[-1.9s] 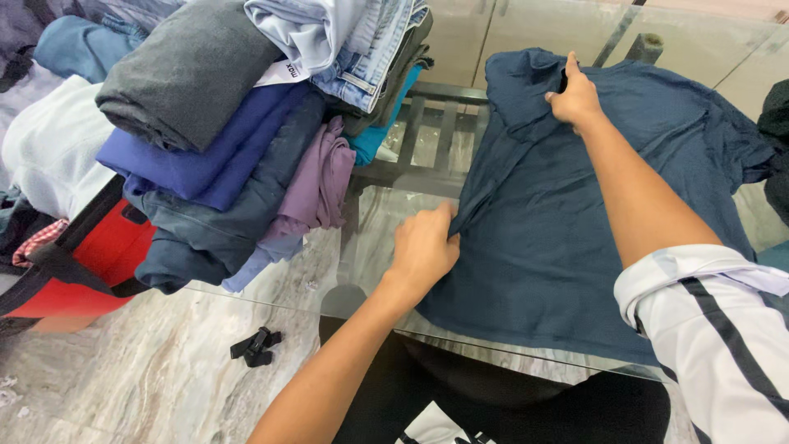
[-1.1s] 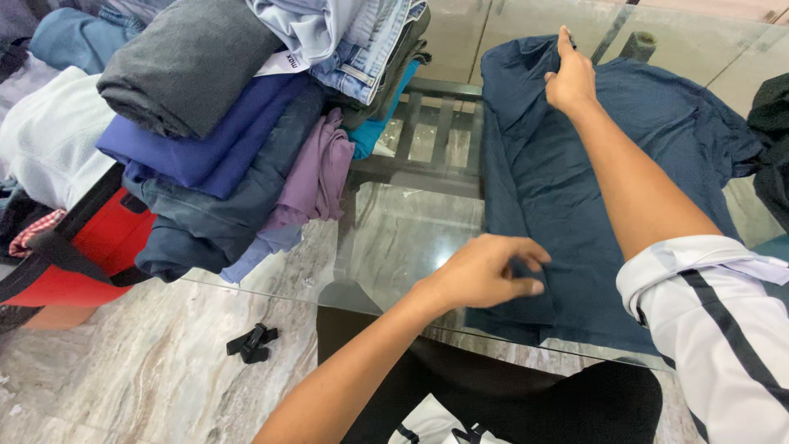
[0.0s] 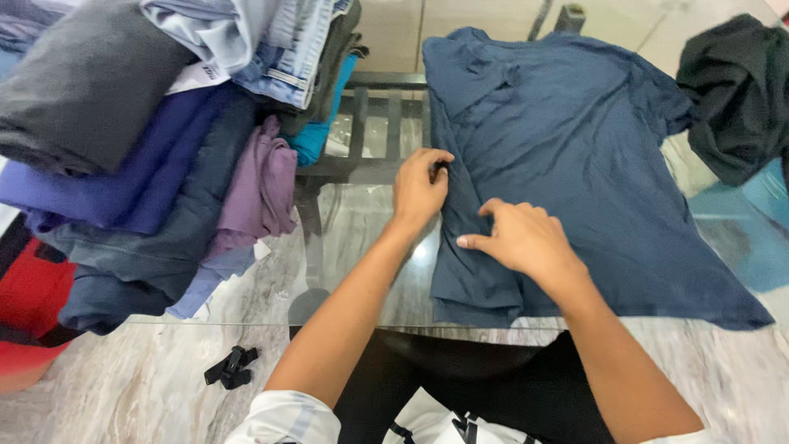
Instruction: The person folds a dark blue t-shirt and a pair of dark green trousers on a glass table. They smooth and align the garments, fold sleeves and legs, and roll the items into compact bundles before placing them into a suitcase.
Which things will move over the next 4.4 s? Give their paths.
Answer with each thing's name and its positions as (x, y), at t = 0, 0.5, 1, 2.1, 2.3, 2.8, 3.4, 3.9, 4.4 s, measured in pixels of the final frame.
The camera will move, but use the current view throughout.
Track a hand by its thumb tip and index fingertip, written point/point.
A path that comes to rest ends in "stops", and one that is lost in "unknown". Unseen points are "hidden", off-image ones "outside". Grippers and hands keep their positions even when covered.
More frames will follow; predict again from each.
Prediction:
dark blue t-shirt: (567, 173) (560, 172) (557, 171) (539, 171) (542, 172) (543, 170) (547, 171) stops
left hand: (443, 168)/(449, 157) (465, 161)/(453, 157) (446, 197)/(432, 174) (449, 127)/(441, 126) (458, 115)/(450, 116) (466, 78)/(465, 85) (461, 45)/(465, 29) (455, 20)/(461, 22) (460, 58)/(453, 37)
right hand: (465, 243)/(490, 219) (470, 220)/(483, 218) (461, 230)/(454, 220) (483, 85)/(498, 82) (493, 70)/(502, 71) (495, 54)/(499, 53) (471, 44)/(477, 36) (457, 68)/(458, 49) (461, 85)/(467, 67)

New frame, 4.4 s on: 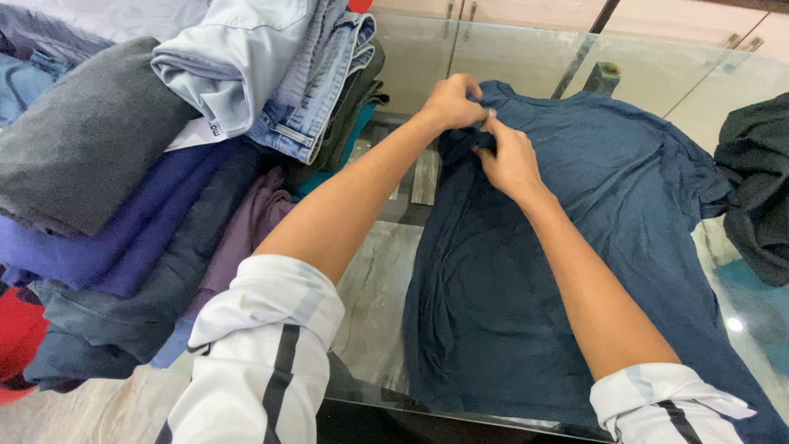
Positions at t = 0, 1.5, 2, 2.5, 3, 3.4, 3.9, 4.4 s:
dark blue t-shirt: (567, 247) (574, 245) (579, 245) (573, 248) (581, 256) (572, 285) (583, 291) (582, 280)
left hand: (478, 116)/(473, 93) (527, 55)/(510, 52) (500, 97)/(509, 89) (491, 154)/(485, 122) (468, 223)/(468, 199) (437, 253)/(435, 235) (465, 251)/(456, 236) (477, 274)/(464, 251)
right hand: (476, 148)/(483, 131) (533, 162)/(544, 171) (541, 168)/(547, 174) (534, 182)/(551, 175) (517, 194)/(536, 176) (417, 343)/(456, 336) (483, 321)/(498, 315) (493, 356)/(512, 347)

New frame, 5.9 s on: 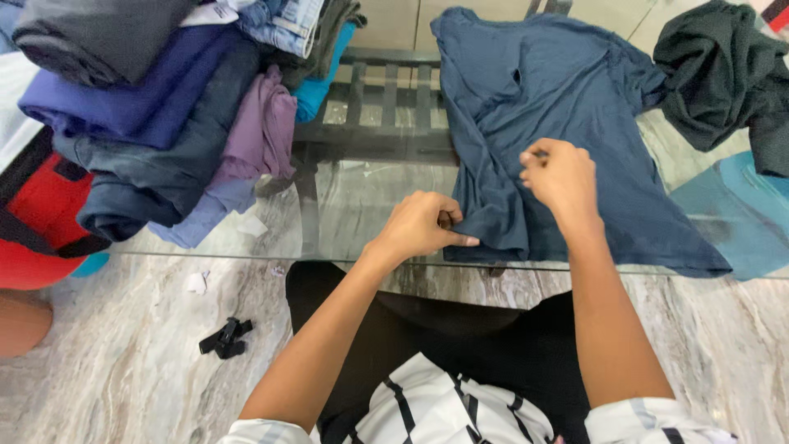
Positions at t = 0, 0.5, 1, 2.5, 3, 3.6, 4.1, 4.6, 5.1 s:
left hand: (470, 245)/(447, 229) (471, 258)/(472, 219) (461, 263)/(443, 243) (467, 131)/(465, 111) (477, 158)/(461, 157) (456, 242)/(433, 257) (461, 130)/(448, 137) (444, 97)/(437, 110) (451, 138)/(426, 115)
right hand: (527, 158)/(527, 160) (486, 101)/(475, 100) (508, 83)/(507, 98) (515, 218)/(509, 183) (531, 197)/(532, 186) (507, 90)/(514, 83) (489, 182)/(512, 110) (509, 216)/(502, 180) (504, 252)/(487, 219)

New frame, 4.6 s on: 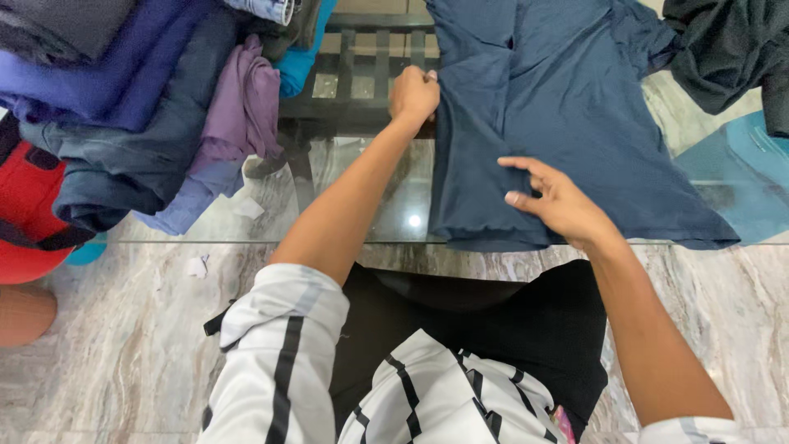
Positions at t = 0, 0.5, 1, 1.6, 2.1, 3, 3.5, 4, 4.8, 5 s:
dark blue t-shirt: (552, 111) (549, 110) (552, 115) (547, 112) (543, 112) (535, 127) (526, 125) (510, 124) stops
left hand: (438, 70)/(430, 85) (446, 115)/(420, 91) (458, 178)/(448, 144) (448, 174)/(441, 133) (430, 243)/(438, 152) (467, 123)/(441, 95) (443, 96)/(425, 67) (425, 90)/(410, 60) (483, 124)/(465, 89) (485, 123)/(469, 84)
right hand: (508, 198)/(500, 160) (502, 237)/(484, 202) (458, 97)/(458, 80) (436, 87)/(446, 58) (450, 180)/(460, 136) (467, 84)/(472, 62) (408, 52)/(414, 24) (409, 42)/(410, 32) (565, 122)/(575, 94) (578, 127)/(595, 101)

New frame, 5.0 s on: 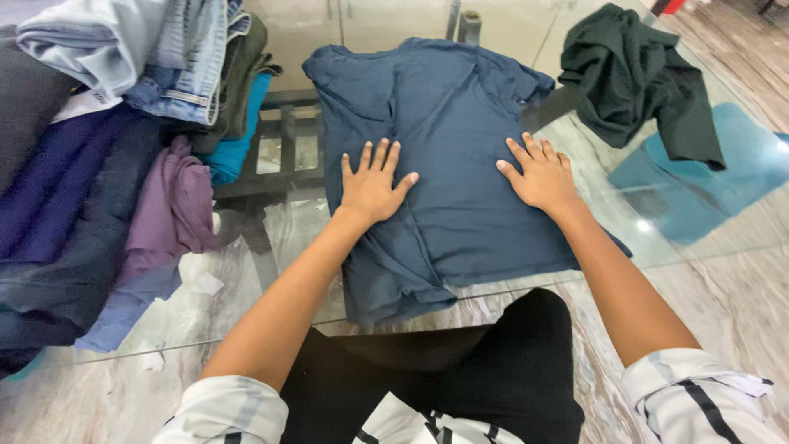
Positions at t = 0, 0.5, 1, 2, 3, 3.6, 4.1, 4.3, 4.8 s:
dark blue t-shirt: (438, 170) (434, 167) (440, 165) (442, 174) (431, 176) (435, 175) (437, 179) (423, 179) (409, 182)
left hand: (415, 177)/(395, 143) (442, 200)/(431, 166) (470, 206)/(455, 169) (516, 208)/(511, 173) (478, 97)/(474, 95) (472, 82)/(475, 80) (441, 22)/(444, 16) (411, 14)/outside (404, 78)/(368, 52)
right hand: (501, 167)/(512, 141) (559, 182)/(569, 184) (557, 212)/(586, 196) (531, 120)/(547, 110) (507, 113)/(494, 87) (521, 84)/(532, 72) (512, 79)/(518, 69) (450, 93)/(463, 67) (498, 196)/(506, 176)

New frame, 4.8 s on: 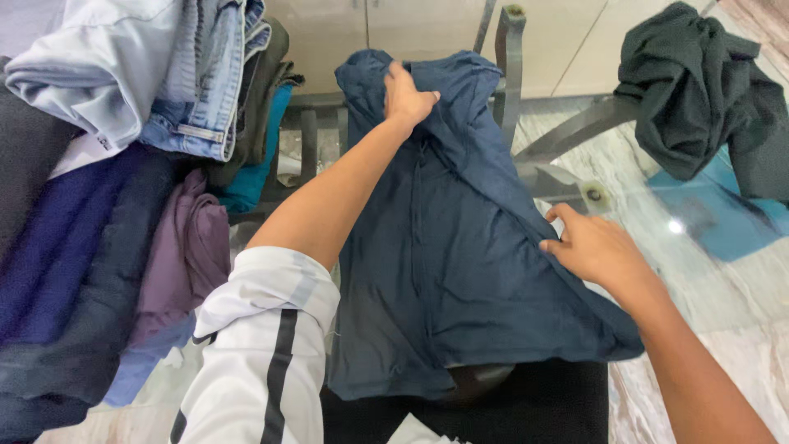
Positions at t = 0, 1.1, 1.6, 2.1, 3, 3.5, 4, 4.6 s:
dark blue t-shirt: (438, 216) (430, 222) (417, 238) (419, 225) (414, 234) (422, 223) (425, 218) (428, 210)
left hand: (438, 93)/(399, 62) (512, 205)/(489, 194) (500, 233)/(493, 221) (515, 273)/(511, 268) (453, 312)/(433, 309) (453, 178)/(456, 163) (462, 176)/(448, 149) (460, 174)/(449, 145)
right hand: (542, 247)/(553, 222) (535, 308)/(515, 255) (495, 313)/(500, 257) (435, 194)/(443, 155) (444, 151)/(446, 150) (463, 185)/(455, 158) (475, 92)/(464, 83) (442, 68)/(431, 60)

